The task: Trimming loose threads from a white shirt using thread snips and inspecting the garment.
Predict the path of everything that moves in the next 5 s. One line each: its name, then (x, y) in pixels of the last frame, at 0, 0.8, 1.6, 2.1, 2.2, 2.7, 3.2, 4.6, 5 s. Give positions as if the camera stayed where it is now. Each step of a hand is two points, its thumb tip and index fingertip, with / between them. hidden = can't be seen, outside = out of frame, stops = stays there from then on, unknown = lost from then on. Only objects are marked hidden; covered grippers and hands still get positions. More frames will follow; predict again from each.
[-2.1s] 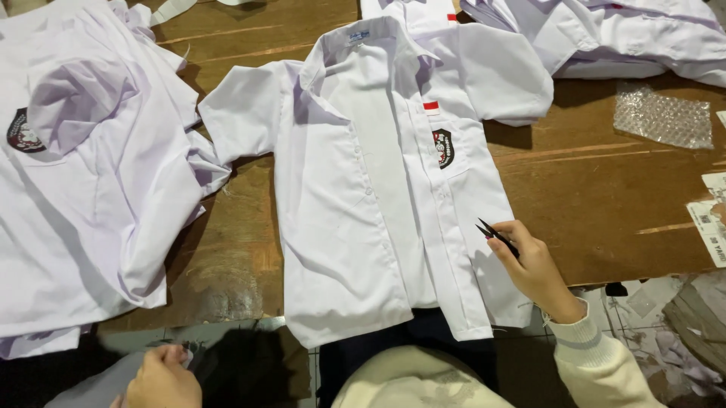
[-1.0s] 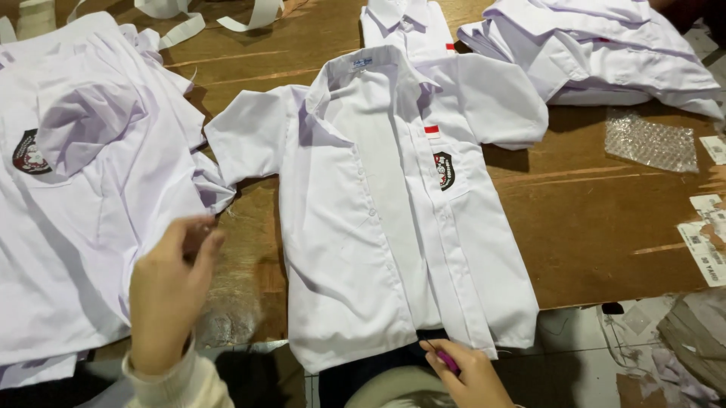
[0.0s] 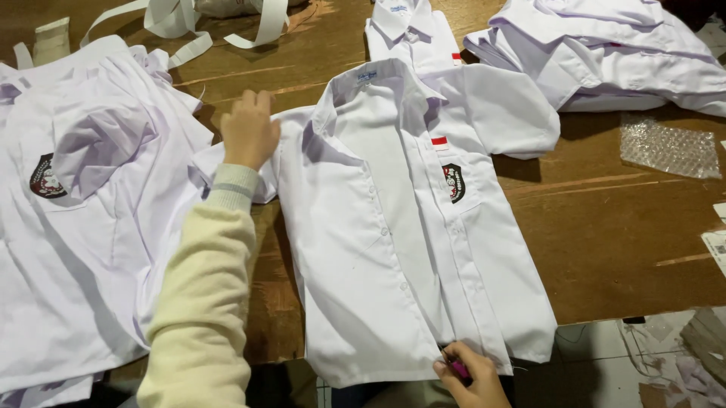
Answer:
black and magenta thread snips: (456, 365) (449, 376) (446, 372) (522, 348) (536, 298) (406, 129) (383, 120) (372, 125) (368, 123)
left hand: (280, 122)/(269, 103) (351, 87)/(338, 85) (371, 131)/(367, 113) (346, 129)/(334, 112) (352, 134)/(345, 132) (362, 122)/(354, 128) (366, 128)/(358, 127) (354, 125)/(350, 129) (358, 125)/(354, 127)
right hand: (435, 365)/(442, 369) (433, 373)/(448, 379) (433, 371)/(449, 378) (503, 357)/(491, 345) (515, 318)/(506, 303) (392, 143)/(393, 134) (366, 137)/(368, 120) (373, 129)/(372, 119) (371, 129)/(373, 118)

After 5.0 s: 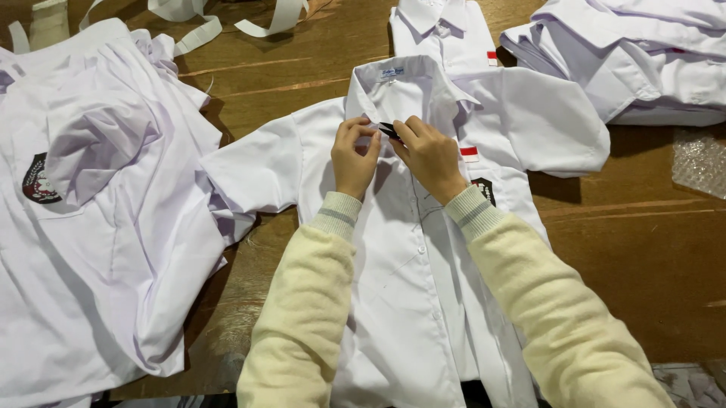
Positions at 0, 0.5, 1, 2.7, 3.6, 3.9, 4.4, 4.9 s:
black and magenta thread snips: (390, 131) (389, 130) (390, 131) (415, 126) (416, 125) (415, 127) (395, 133) (390, 133)
left hand: (379, 133)/(375, 135) (379, 134)/(375, 138) (379, 134)/(375, 139) (256, 390)/outside (374, 132)/(370, 131) (371, 123)/(367, 123) (378, 114)/(371, 113) (378, 116)/(372, 115)
right hand: (394, 138)/(396, 127) (392, 133)/(394, 130) (392, 134)/(396, 133) (404, 128)/(413, 119) (401, 124)/(414, 116) (400, 127)/(412, 118) (386, 138)/(392, 127) (381, 137)/(386, 130)

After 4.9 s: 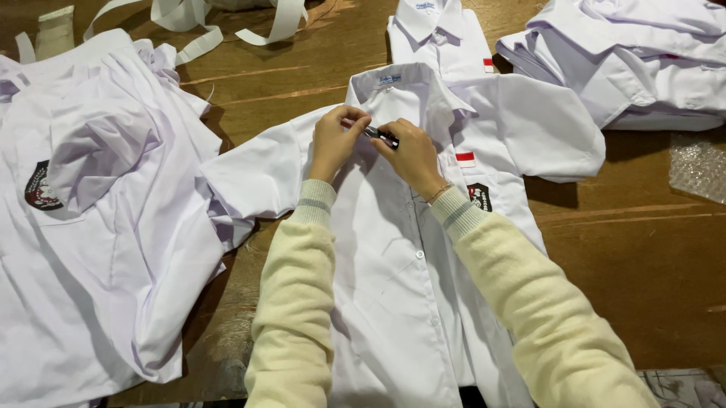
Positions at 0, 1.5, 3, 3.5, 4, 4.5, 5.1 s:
black and magenta thread snips: (383, 136) (385, 136) (384, 128) (394, 121) (400, 117) (402, 116) (401, 127)
left hand: (372, 119)/(366, 119) (372, 118)/(368, 118) outside (343, 145)/(347, 132) (369, 124)/(366, 118) (369, 135)/(366, 132) (370, 139)/(367, 137)
right hand: (375, 140)/(380, 133) (378, 139)/(383, 134) (364, 143)/(378, 124) (386, 120)/(385, 118) (387, 119)/(386, 118) (388, 122)/(387, 116) (400, 116)/(401, 134)

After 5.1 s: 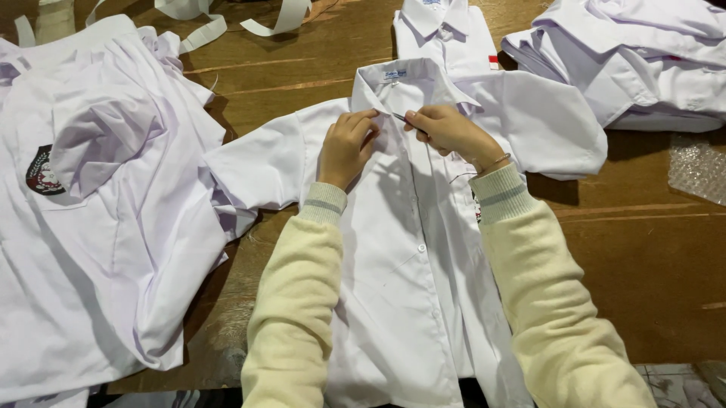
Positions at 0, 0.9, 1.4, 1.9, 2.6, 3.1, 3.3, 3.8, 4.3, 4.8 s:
black and magenta thread snips: (408, 122) (387, 118) (389, 119) (389, 121) (408, 124) (417, 130) (421, 132) (427, 131) (425, 134) (427, 137)
left hand: (376, 134)/(374, 132) (379, 133)/(376, 132) (377, 135)/(377, 132) (377, 132)/(373, 131) (260, 352)/(247, 353) outside (235, 395)/outside (402, 172)/(396, 165) (405, 163)/(397, 163) (402, 161)/(394, 160)
right hand: (409, 112)/(409, 129) (390, 120)/(396, 135) (391, 120)/(396, 133) (392, 124)/(400, 134) (409, 123)/(422, 139) (417, 127)/(432, 144) (421, 130)/(436, 146) (428, 129)/(428, 139) stops

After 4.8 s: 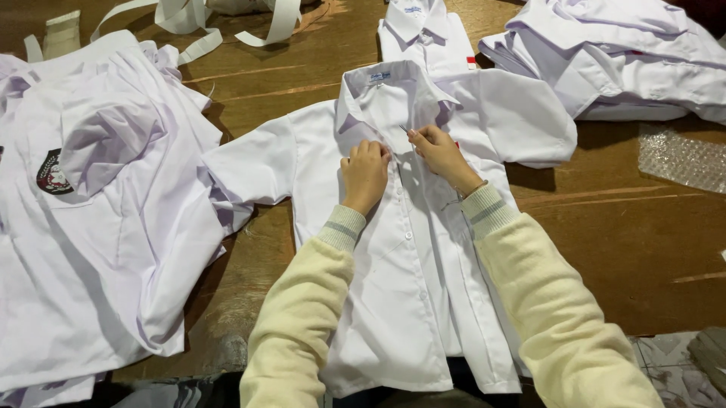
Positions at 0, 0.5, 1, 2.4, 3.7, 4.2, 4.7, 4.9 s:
black and magenta thread snips: (411, 134) (410, 135) (411, 135) (394, 154) (415, 138) stops
left hand: (389, 157)/(381, 156) (393, 161)/(384, 160) (390, 157)/(384, 158) (385, 150)/(381, 152) (373, 139)/(370, 140) (209, 379)/(206, 376) (243, 394)/outside (272, 355)/(306, 330)
right hand: (410, 130)/(411, 139) (409, 131)/(411, 140) (409, 132)/(412, 142) (399, 160)/(408, 158) (403, 140)/(412, 134) stops

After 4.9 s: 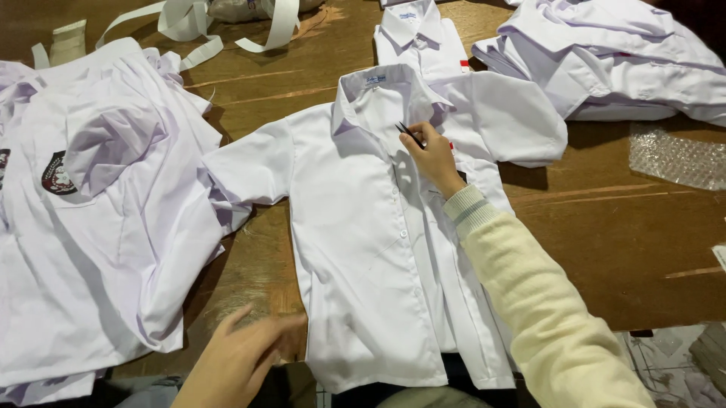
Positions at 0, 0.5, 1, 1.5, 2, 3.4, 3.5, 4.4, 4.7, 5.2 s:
black and magenta thread snips: (412, 135) (414, 133) (415, 133) (415, 133) (415, 134) (434, 189) (425, 196) (407, 196) (408, 196) (429, 178)
left hand: (270, 349)/(304, 323) (392, 193)/(392, 182) (397, 204)/(393, 197) (382, 201)/(383, 201) (380, 208)/(378, 203) (399, 182)/(397, 169) (399, 182)/(396, 168) (397, 186)/(399, 172) (396, 186)/(399, 173) (378, 165)/(375, 149)
right hand: (403, 135)/(407, 136) (406, 133)/(410, 131) (407, 133)/(410, 131) (407, 133)/(411, 132) (408, 134)/(411, 132) (423, 193)/(432, 190) (420, 204)/(425, 197) (404, 204)/(412, 197) (406, 203)/(414, 197) (419, 183)/(428, 178)

